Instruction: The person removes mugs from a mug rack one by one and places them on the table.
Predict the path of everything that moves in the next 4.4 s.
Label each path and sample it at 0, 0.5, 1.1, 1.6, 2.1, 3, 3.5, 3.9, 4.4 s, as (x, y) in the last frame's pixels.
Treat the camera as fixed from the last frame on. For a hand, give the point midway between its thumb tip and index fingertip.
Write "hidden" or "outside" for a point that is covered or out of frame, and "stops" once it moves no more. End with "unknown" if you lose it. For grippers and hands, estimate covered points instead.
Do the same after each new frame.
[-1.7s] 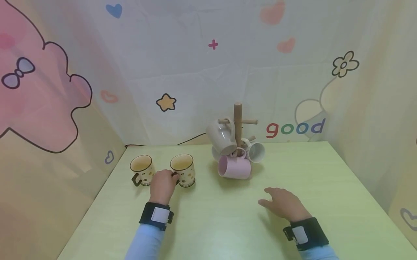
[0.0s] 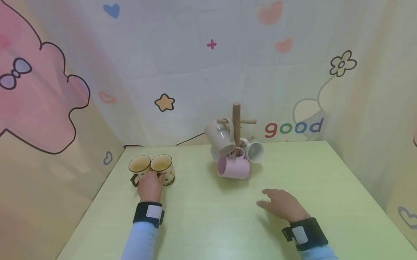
left hand: (168, 174) (167, 169) (187, 164) (198, 161) (209, 141) (223, 124) stops
right hand: (259, 194) (259, 193) (259, 193) (260, 191) (259, 167) (253, 126) stops

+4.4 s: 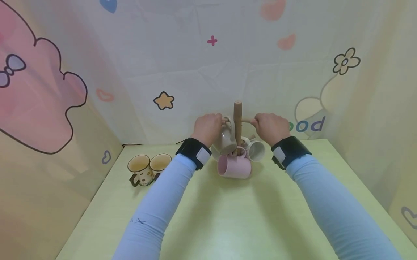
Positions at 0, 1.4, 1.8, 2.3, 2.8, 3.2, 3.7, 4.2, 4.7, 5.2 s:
tall grey-beige mug: (224, 137) (230, 143) (233, 145) (236, 147) (233, 144) (231, 145) (230, 145) (231, 145) (235, 144) (239, 144)
left hand: (223, 125) (227, 133) (232, 135) (235, 135) (224, 122) (224, 113) (229, 114) (228, 115) (225, 117) (224, 120)
right hand: (254, 124) (255, 119) (254, 117) (254, 116) (255, 119) (236, 132) (233, 134) (233, 133) (239, 135) (248, 133)

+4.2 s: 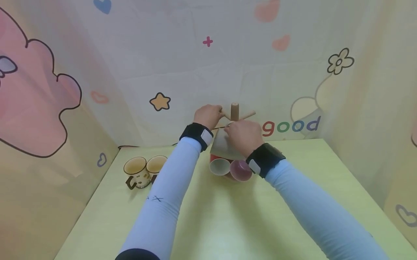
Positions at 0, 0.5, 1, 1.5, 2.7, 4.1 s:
tall grey-beige mug: (227, 146) (231, 145) (235, 144) (241, 143) (248, 141) (248, 140)
left hand: (225, 116) (221, 118) (220, 120) (222, 122) (226, 126) (213, 163)
right hand: (230, 134) (235, 135) (245, 134) (250, 136) (255, 124) (264, 139)

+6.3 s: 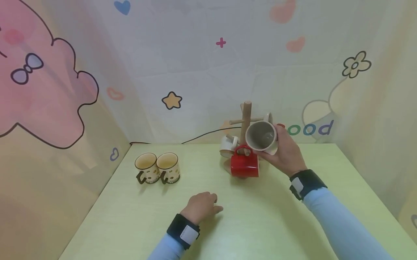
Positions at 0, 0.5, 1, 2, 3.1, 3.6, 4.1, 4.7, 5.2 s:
tall grey-beige mug: (263, 136) (277, 137) (286, 151) (269, 190) (249, 214) (252, 214) (241, 207) (222, 189) (208, 172)
left hand: (220, 201) (221, 202) (221, 203) (227, 197) (236, 207) (237, 211) (227, 205) (212, 191) (202, 179)
right hand: (262, 141) (275, 138) (285, 148) (271, 178) (252, 193) (256, 195) (255, 189) (264, 199) (265, 200)

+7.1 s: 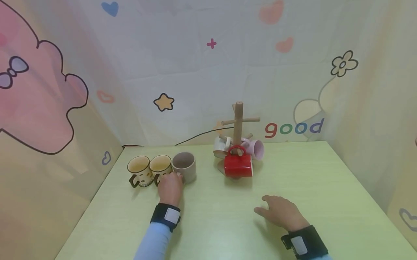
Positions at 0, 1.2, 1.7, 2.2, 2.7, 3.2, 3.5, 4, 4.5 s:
left hand: (185, 175) (185, 175) (183, 174) (194, 163) (210, 154) (220, 142) (223, 137) (223, 139) (223, 141)
right hand: (259, 201) (257, 202) (256, 202) (256, 201) (256, 191) (246, 163) (242, 158) (245, 161) (244, 162)

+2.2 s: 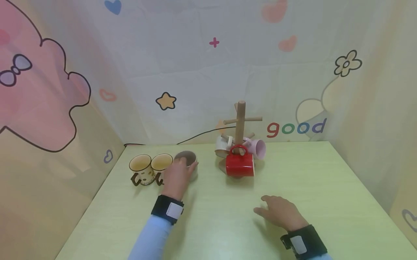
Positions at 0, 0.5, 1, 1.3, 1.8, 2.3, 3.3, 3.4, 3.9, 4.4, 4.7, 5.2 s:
left hand: (195, 162) (211, 153) (221, 141) (224, 137) (225, 139) (225, 141) (226, 143) stops
right hand: (258, 201) (258, 191) (248, 163) (243, 158) (247, 161) (245, 161) (248, 155) (249, 155) (251, 154) stops

